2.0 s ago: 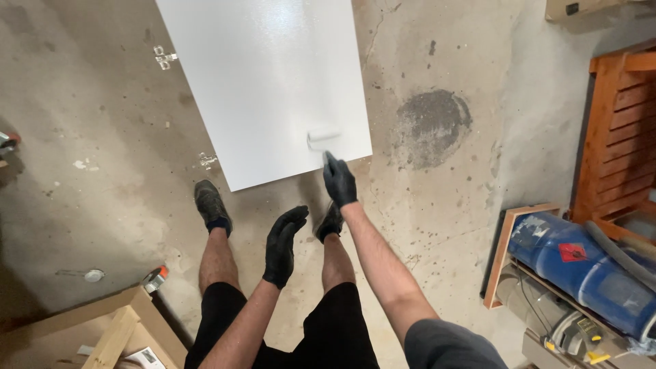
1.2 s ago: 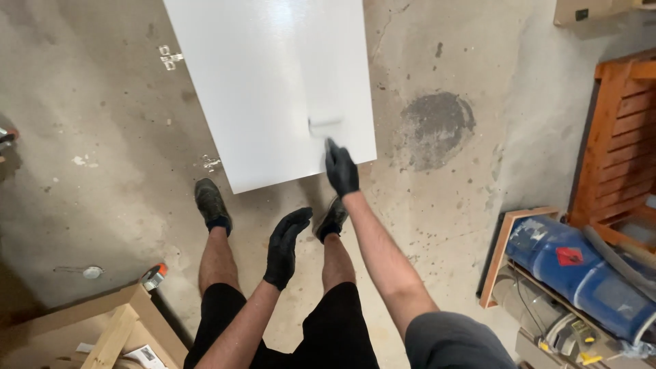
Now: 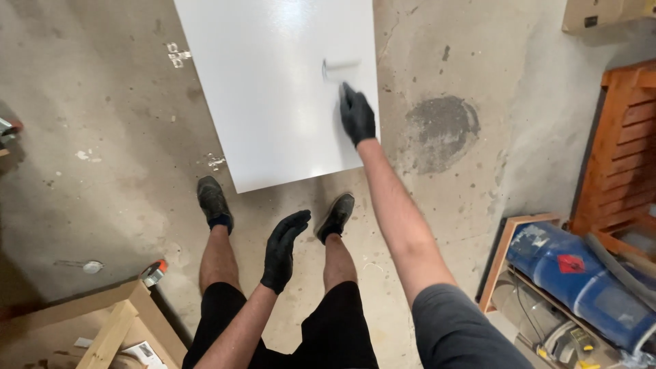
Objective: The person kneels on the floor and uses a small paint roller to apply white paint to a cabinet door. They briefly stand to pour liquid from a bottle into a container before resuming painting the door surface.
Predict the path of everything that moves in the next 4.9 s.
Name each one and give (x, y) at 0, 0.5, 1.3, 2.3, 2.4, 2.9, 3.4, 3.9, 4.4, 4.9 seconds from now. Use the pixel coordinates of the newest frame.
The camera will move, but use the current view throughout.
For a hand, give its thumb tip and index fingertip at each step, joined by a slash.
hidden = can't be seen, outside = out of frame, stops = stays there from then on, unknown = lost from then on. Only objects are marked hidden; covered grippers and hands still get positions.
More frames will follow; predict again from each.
small white paint roller: (339, 67) (350, 160) (351, 64) outside outside (368, 160) (365, 41) (366, 37) (377, 170) (394, 182)
left hand: (297, 226)/(304, 213) (327, 230)/(333, 219) (307, 223)/(314, 210) (276, 204)/(291, 196) (271, 200)/(287, 196) (233, 190)/(242, 182) (195, 156)/(191, 144) (204, 158)/(197, 145) (209, 170)/(203, 157) (232, 237)/(225, 226)
right hand: (342, 95)/(344, 84) (350, 189)/(352, 175) (353, 91)/(354, 82) (363, 6)/outside (365, 20)/(364, 13) (369, 189)/(371, 175) (363, 70)/(364, 59) (368, 70)/(369, 58) (382, 200)/(384, 185) (411, 210)/(407, 197)

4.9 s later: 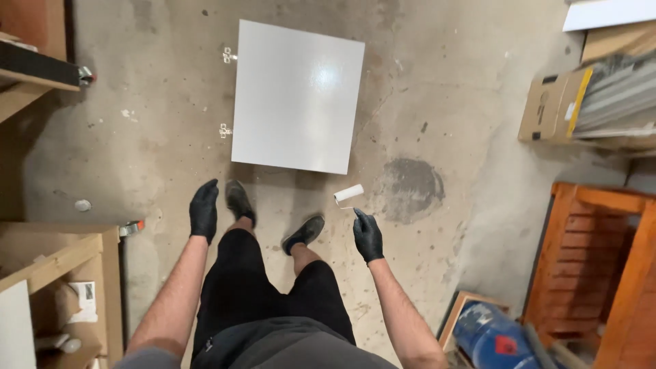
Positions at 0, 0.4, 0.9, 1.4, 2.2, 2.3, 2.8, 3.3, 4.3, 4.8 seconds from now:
small white paint roller: (348, 194) (360, 152) (384, 117) (400, 146) (352, 157) (348, 156) (259, 139) (276, 145) (335, 150) (246, 138)
left hand: (216, 189)/(214, 181) (241, 200)/(241, 193) (286, 226)/(282, 220) (395, 234)/(389, 227) (390, 214)/(382, 208) (391, 214)/(385, 207) (383, 223)/(367, 219) (381, 224)/(370, 218) (391, 205)/(385, 199) (390, 214)/(386, 208)
right hand: (357, 220)/(355, 208) (378, 179)/(375, 166) (409, 129)/(400, 120) (426, 147)/(411, 142) (376, 163)/(363, 159) (372, 164)/(359, 159) (278, 145)/(270, 141) (299, 153)/(288, 148) (358, 160)/(347, 154) (261, 136)/(251, 133)

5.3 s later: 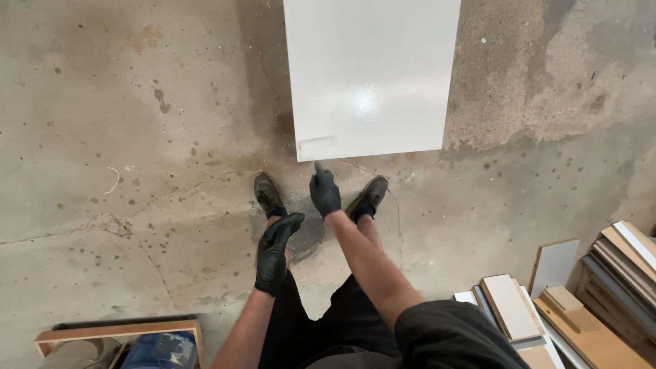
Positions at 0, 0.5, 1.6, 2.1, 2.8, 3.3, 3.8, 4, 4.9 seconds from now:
small white paint roller: (316, 144) (326, 153) (325, 135) (338, 155) (334, 8) (339, 157) (351, 137) (353, 75) (349, 161)
left hand: (290, 226)/(296, 217) (303, 229)/(310, 220) (302, 225)/(309, 215) (318, 228)/(322, 215) (306, 225)/(309, 213) (323, 230)/(327, 217) (328, 222)/(333, 213) (324, 223)/(330, 211) (333, 224)/(340, 213)
right hand: (313, 176)/(315, 158) (323, 184)/(327, 168) (320, 167)/(323, 150) (333, 187)/(338, 171) (338, 30)/(341, 14) (336, 187)/(339, 171) (345, 167)/(349, 152) (346, 107)/(350, 93) (347, 190)/(350, 174)

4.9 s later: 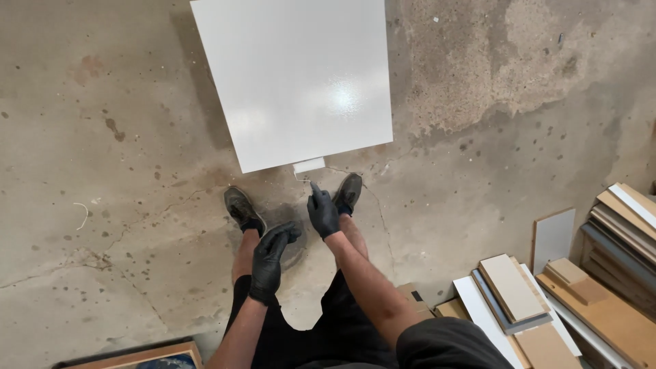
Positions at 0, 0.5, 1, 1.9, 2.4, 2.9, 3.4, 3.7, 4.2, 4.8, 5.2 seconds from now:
small white paint roller: (309, 166) (311, 104) (304, 15) (330, 132) (310, 6) (334, 153) (334, 105) (317, 8) (338, 124) (341, 91) (327, 3)
left hand: (284, 235)/(291, 223) (294, 237)/(301, 225) (290, 243)/(295, 231) (311, 236)/(317, 225) (298, 237)/(304, 224) (317, 234)/(323, 223) (323, 232)/(328, 221) (311, 232)/(317, 220) (319, 230)/(325, 218) (327, 228)/(332, 217) (316, 228)/(321, 216)
right hand: (310, 195)/(312, 179) (309, 135)/(311, 121) (308, 52)/(307, 36) (328, 162)/(330, 148) (322, 28)/(320, 12) (333, 184)/(336, 168) (334, 136)/(336, 121) (329, 28)/(327, 15) (339, 156)/(340, 141) (343, 123)/(344, 109) (336, 24)/(335, 8)

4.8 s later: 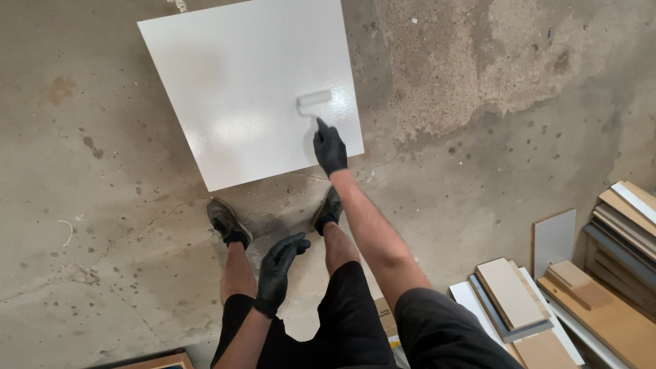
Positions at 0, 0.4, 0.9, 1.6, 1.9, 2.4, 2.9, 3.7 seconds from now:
small white paint roller: (314, 99) (293, 8) (332, 160) (314, 19) (317, 15) (341, 161) (329, 40) (350, 156)
right hand: (318, 132)/(318, 118) (304, 30)/(302, 13) (332, 191)/(336, 176) (316, 55)/(316, 39) (321, 54)/(319, 39) (337, 193)/(342, 180) (334, 75)/(333, 59) (348, 189)/(352, 171)

